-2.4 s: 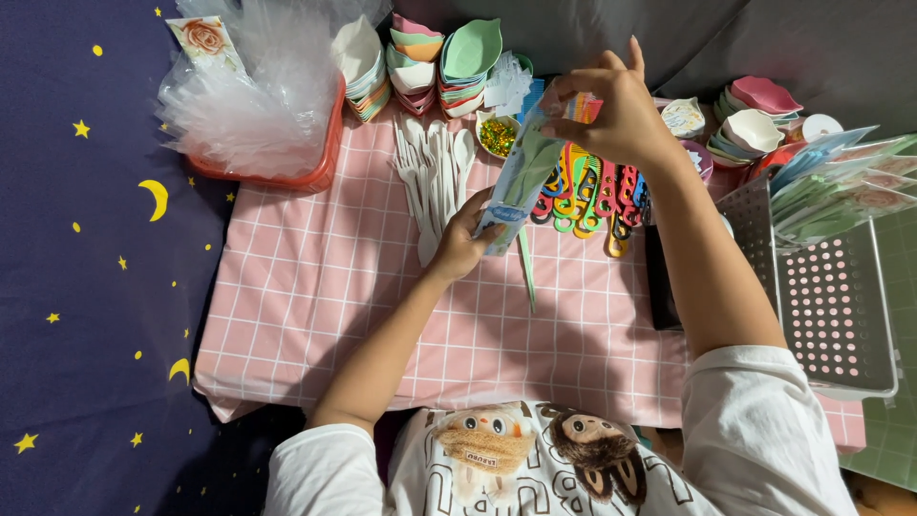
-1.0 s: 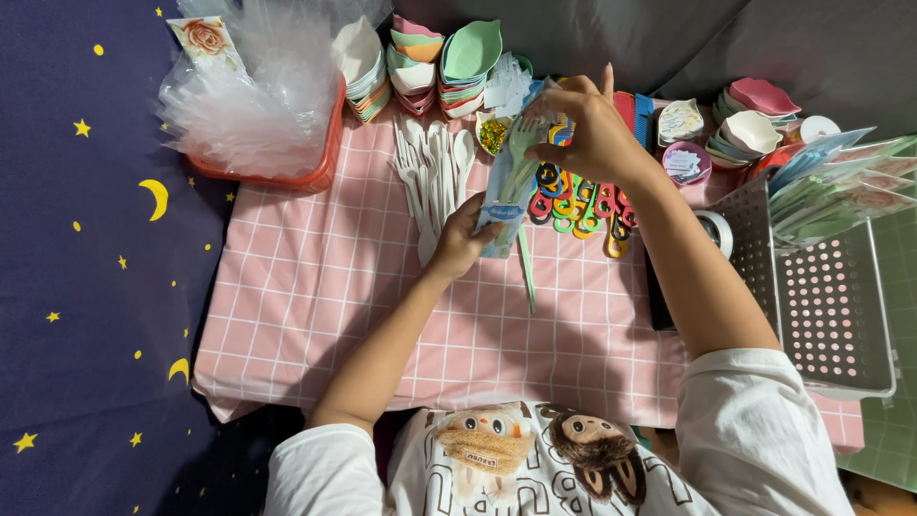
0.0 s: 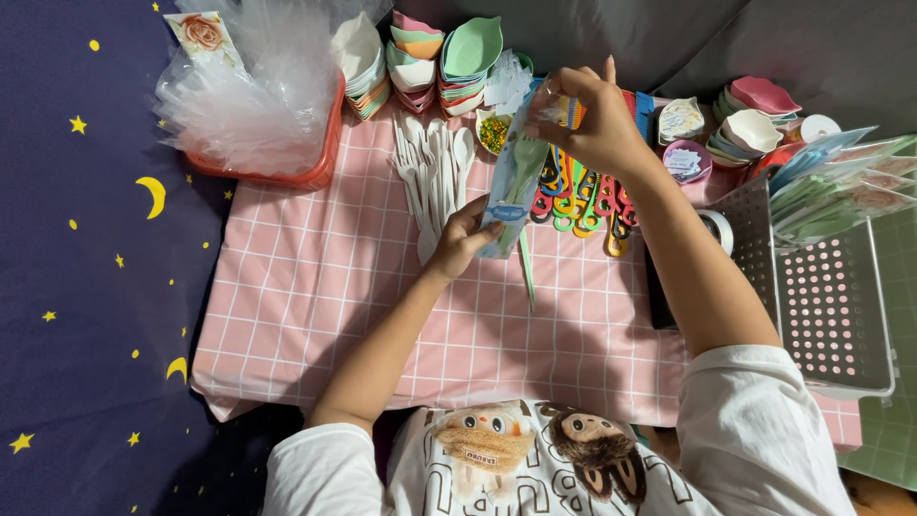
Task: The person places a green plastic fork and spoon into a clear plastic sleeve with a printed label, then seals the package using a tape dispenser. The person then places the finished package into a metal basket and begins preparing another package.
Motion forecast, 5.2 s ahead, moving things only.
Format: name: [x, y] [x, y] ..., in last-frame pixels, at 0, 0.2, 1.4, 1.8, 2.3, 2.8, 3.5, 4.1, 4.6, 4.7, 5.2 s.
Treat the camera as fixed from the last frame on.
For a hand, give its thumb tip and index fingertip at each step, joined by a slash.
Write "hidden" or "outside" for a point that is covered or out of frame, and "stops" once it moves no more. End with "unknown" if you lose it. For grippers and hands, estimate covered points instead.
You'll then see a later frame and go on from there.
clear labeled sleeve with green fork and spoon: [517, 173] [517, 173] [481, 160] [492, 164] [511, 173] [529, 180] stops
pair of green chopsticks: [526, 265] [526, 265] [526, 265] [546, 251] [655, 149] [727, 18] [671, 10] [615, 37] [634, 32] [630, 34] [579, 66]
left hand: [502, 224]/[511, 201] [503, 225]/[511, 201] [483, 201]/[483, 185] [487, 206]/[490, 190] [498, 219]/[503, 205] [508, 230]/[516, 208] stops
right hand: [526, 132]/[541, 114] [531, 119]/[550, 111] [516, 247]/[518, 225] [535, 254]/[542, 230] [628, 171]/[635, 151] [739, 1]/outside outside [598, 52]/[603, 41] [637, 22]/[644, 12] [630, 26]/[636, 21] [575, 69]/outside

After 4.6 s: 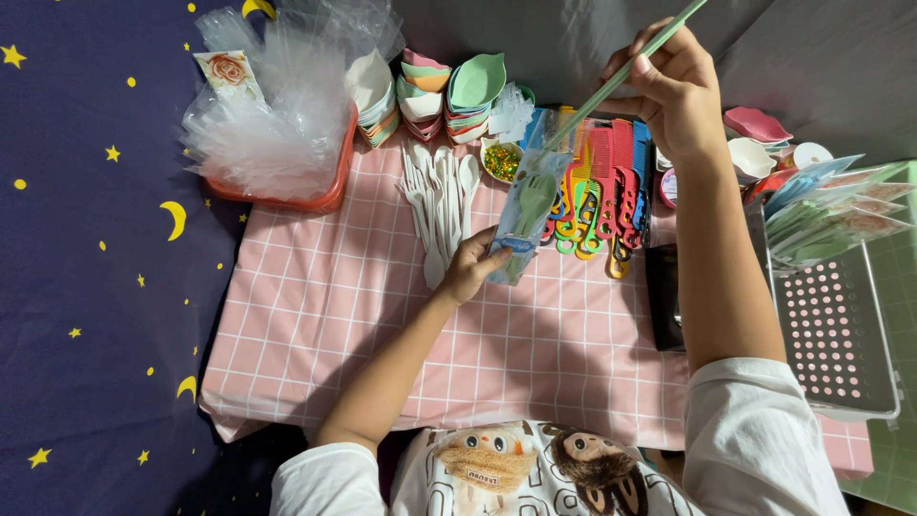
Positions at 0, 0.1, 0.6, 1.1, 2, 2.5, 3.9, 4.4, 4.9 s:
pair of green chopsticks: [625, 73] [621, 75] [576, 102] [549, 135] [545, 144] [531, 166] [521, 185] [518, 190] hidden
left hand: [510, 251]/[520, 232] [510, 252]/[520, 233] [513, 253]/[523, 237] [510, 249]/[520, 231] [504, 243]/[512, 221] [504, 242]/[512, 220] [502, 245]/[508, 215] stops
right hand: [629, 61]/[635, 52] [623, 65]/[628, 60] [573, 102]/[622, 2] [558, 98]/[557, 79] [565, 98]/[559, 91] [556, 102]/[540, 103] [550, 104]/[546, 101] [542, 108]/[538, 105] [545, 108]/[550, 62]

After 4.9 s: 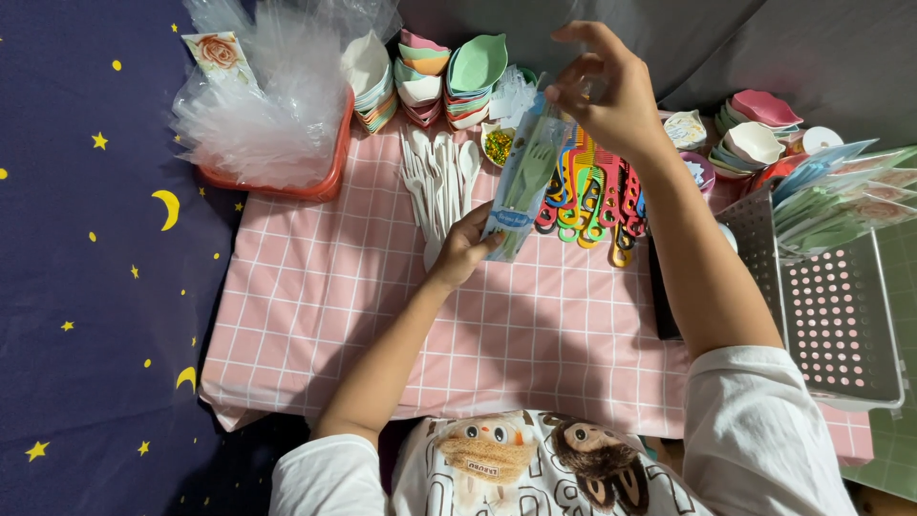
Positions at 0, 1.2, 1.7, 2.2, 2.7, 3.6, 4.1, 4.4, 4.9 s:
clear labeled sleeve with green fork and spoon: [527, 181] [524, 185] [525, 185] [520, 192] [537, 194] [594, 168] [586, 170] [580, 178] [584, 180]
left hand: [504, 235]/[508, 202] [503, 234]/[511, 203] [504, 233]/[509, 206] [503, 229]/[504, 221] [518, 226]/[517, 218] [572, 178]/[569, 173] [570, 186]/[562, 167] [558, 171]/[549, 138] [576, 174]/[582, 139]
right hand: [549, 90]/[555, 41] [536, 112]/[534, 64] [536, 123]/[530, 72] [588, 96]/[612, 54] [534, 193]/[571, 127] [584, 177]/[634, 105] [578, 179]/[625, 108] [572, 185]/[616, 112] [574, 190]/[608, 119]

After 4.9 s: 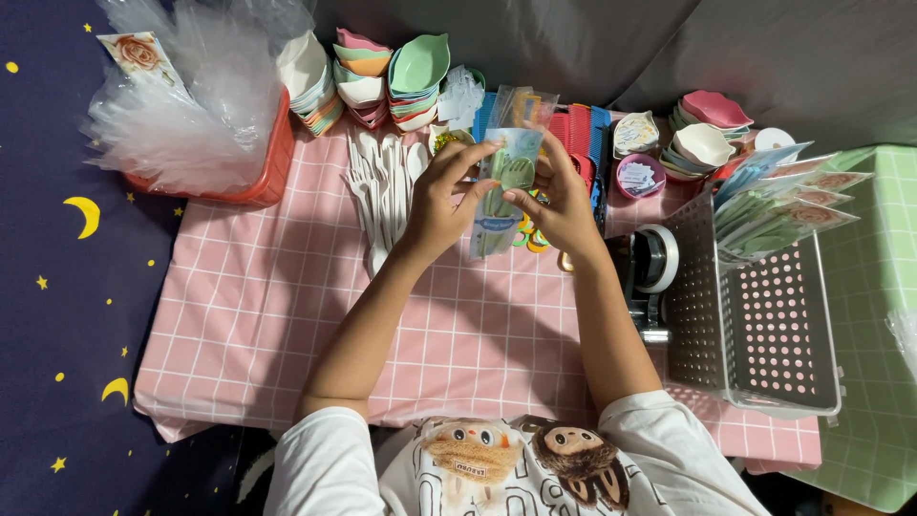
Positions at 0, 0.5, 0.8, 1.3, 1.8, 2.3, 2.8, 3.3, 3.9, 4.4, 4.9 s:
clear labeled sleeve with green fork and spoon: [506, 183] [500, 193] [494, 189] [491, 196] [495, 201] [503, 208] [497, 209] [482, 204] [488, 202] [491, 209] [492, 214]
left hand: [497, 178]/[498, 142] [488, 173]/[495, 148] [476, 165]/[481, 134] [468, 166]/[485, 138] [485, 173]/[490, 138] [500, 195]/[494, 136] [492, 179]/[489, 179] [456, 157]/[454, 160] [459, 155]/[443, 146] [471, 166]/[455, 149] [477, 166]/[462, 152]
right hand: [500, 193]/[528, 121] [503, 197]/[527, 126] [517, 184]/[538, 143] [515, 180]/[501, 167] [520, 178]/[512, 161] [541, 167]/[575, 121] [527, 166]/[529, 165] [480, 201]/[479, 158] [488, 177]/[485, 178] [484, 184]/[484, 173] [490, 179]/[487, 161]

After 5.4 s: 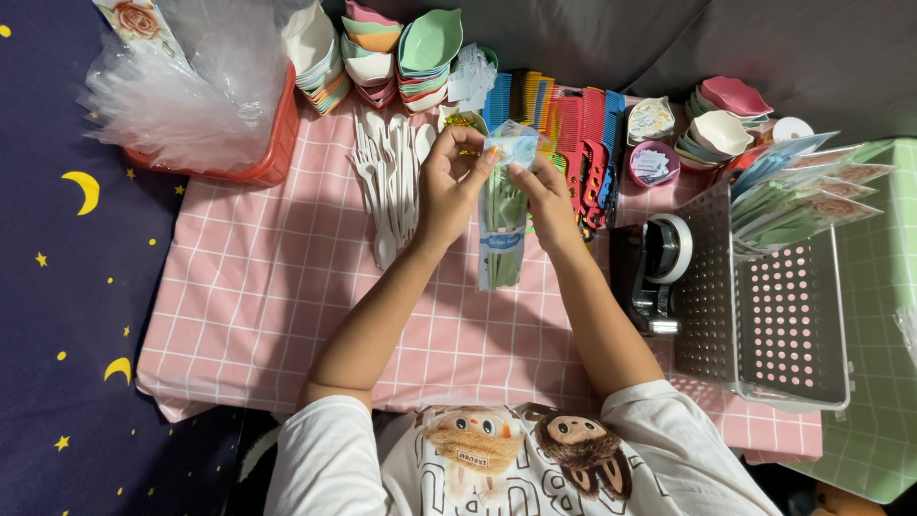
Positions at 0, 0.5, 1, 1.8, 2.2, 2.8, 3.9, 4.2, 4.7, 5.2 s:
clear labeled sleeve with green fork and spoon: [504, 206] [510, 208] [505, 197] [514, 189] [510, 185] [510, 184] [511, 182] [517, 193] [512, 171] [506, 212]
left hand: [494, 149]/[481, 142] [493, 154]/[491, 159] [482, 142]/[478, 151] [508, 169]/[519, 130] [503, 175]/[507, 131] [504, 168]/[513, 130] [496, 158]/[518, 121] [509, 166]/[492, 111] [513, 170]/[503, 153] [495, 154]/[490, 158]
right hand: [513, 161]/[506, 151] [547, 141]/[540, 148] [517, 176]/[547, 161] [546, 160]/[544, 158] [534, 158]/[530, 150] [525, 171]/[517, 156] [536, 161]/[537, 144] [544, 160]/[555, 116] [544, 153]/[544, 151] [535, 163]/[536, 139]

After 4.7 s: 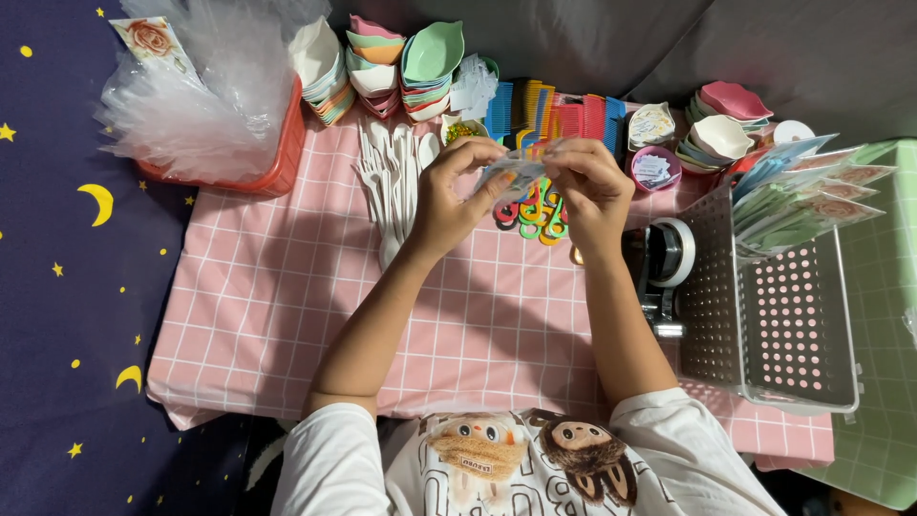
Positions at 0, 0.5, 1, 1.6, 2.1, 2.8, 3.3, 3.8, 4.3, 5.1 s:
clear labeled sleeve with green fork and spoon: [513, 178] [508, 217] [505, 233] [508, 239] [515, 245] [516, 263] [504, 266] [498, 259] [502, 259] [508, 241]
left hand: [513, 176]/[504, 160] [496, 162]/[491, 165] [491, 163]/[492, 179] [499, 167]/[503, 169] [506, 209]/[490, 171] [506, 209]/[501, 181] [507, 212]/[516, 203] [498, 203]/[498, 185] [500, 196]/[506, 190] [511, 210]/[517, 193]
right hand: [544, 159]/[544, 157] [535, 169]/[535, 146] [528, 191]/[529, 167] [544, 203]/[539, 184] [557, 202]/[550, 174] [578, 212]/[544, 195] [566, 221]/[536, 203] [531, 225]/[531, 223] [533, 218]/[540, 235] [522, 214]/[525, 203]

